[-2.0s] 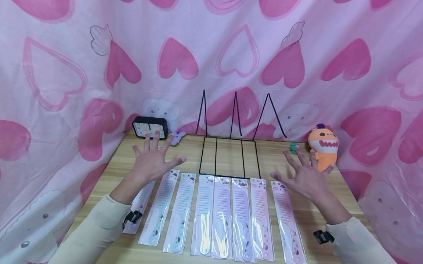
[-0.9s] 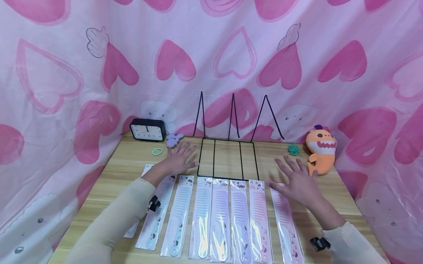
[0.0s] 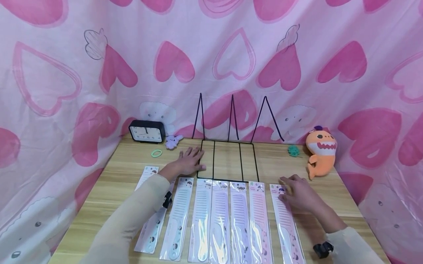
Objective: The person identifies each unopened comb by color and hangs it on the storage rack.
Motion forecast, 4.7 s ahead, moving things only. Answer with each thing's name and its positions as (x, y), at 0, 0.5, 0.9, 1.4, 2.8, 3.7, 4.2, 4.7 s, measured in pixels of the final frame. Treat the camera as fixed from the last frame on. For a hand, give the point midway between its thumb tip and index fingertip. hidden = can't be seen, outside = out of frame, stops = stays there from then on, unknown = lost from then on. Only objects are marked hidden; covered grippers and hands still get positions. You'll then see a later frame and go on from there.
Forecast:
packaged pink comb: (287, 224) (287, 224) (288, 222) (292, 209) (275, 168) (268, 158) (264, 147) (261, 137)
right hand: (282, 189) (285, 193) (287, 191) (292, 171) (291, 143) (286, 133) (281, 122) (278, 113)

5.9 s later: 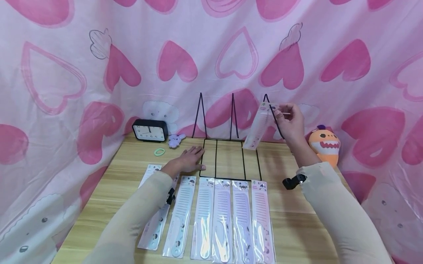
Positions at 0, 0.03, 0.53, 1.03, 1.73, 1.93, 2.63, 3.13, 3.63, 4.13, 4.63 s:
packaged pink comb: (262, 221) (262, 221) (262, 221) (262, 221) (262, 221) (262, 221) (264, 218) (266, 209) (268, 199) (271, 187) (273, 177)
right hand: (280, 108) (280, 109) (278, 137) (270, 173) (267, 188) (267, 188) (270, 183) (273, 175) (278, 166) (283, 156) (289, 150)

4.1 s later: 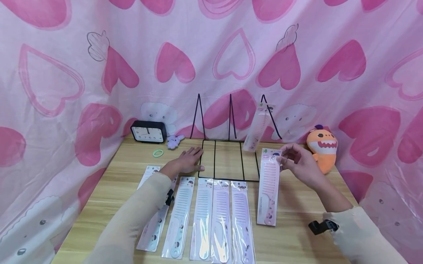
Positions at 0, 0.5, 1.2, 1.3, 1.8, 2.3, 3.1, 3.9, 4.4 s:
packaged pink comb: (268, 187) (270, 177) (272, 170) (272, 169) (268, 161) (264, 152) (260, 145) (259, 141) (259, 137)
right hand: (280, 156) (286, 150) (290, 143) (290, 142) (286, 136) (282, 127) (279, 120) (278, 115) (278, 113)

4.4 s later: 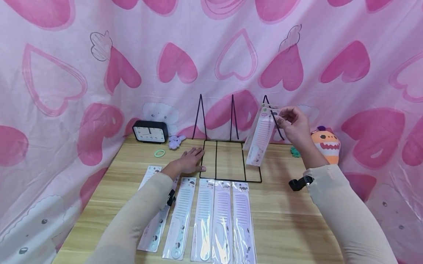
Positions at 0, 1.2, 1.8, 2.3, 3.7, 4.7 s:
packaged purple comb: (243, 223) (243, 223) (243, 223) (244, 223) (244, 197) (236, 169)
right hand: (280, 114) (264, 157) (246, 189) (247, 189) (252, 163) (248, 141)

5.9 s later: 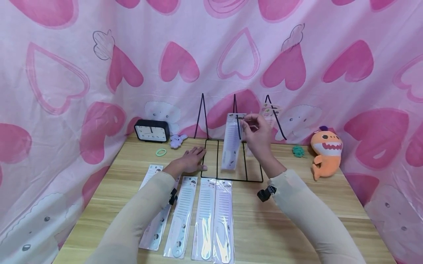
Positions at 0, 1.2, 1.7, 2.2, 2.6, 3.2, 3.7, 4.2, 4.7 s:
packaged purple comb: (232, 142) (230, 129) stops
right hand: (244, 120) (242, 124) (232, 164) (228, 187) (227, 189) (228, 188) (228, 187) (228, 186) (229, 183)

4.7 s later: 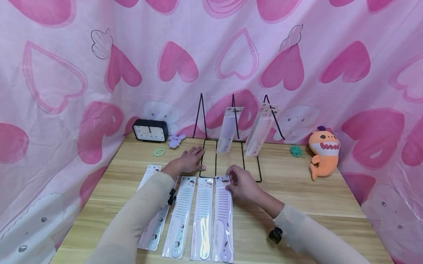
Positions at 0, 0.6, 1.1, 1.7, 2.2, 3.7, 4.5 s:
packaged purple comb: (223, 219) (226, 206) (230, 191) (234, 174) (235, 171) (232, 142) (228, 133)
right hand: (228, 183) (229, 170) (238, 156) (247, 144) (249, 141) (243, 119) (243, 131)

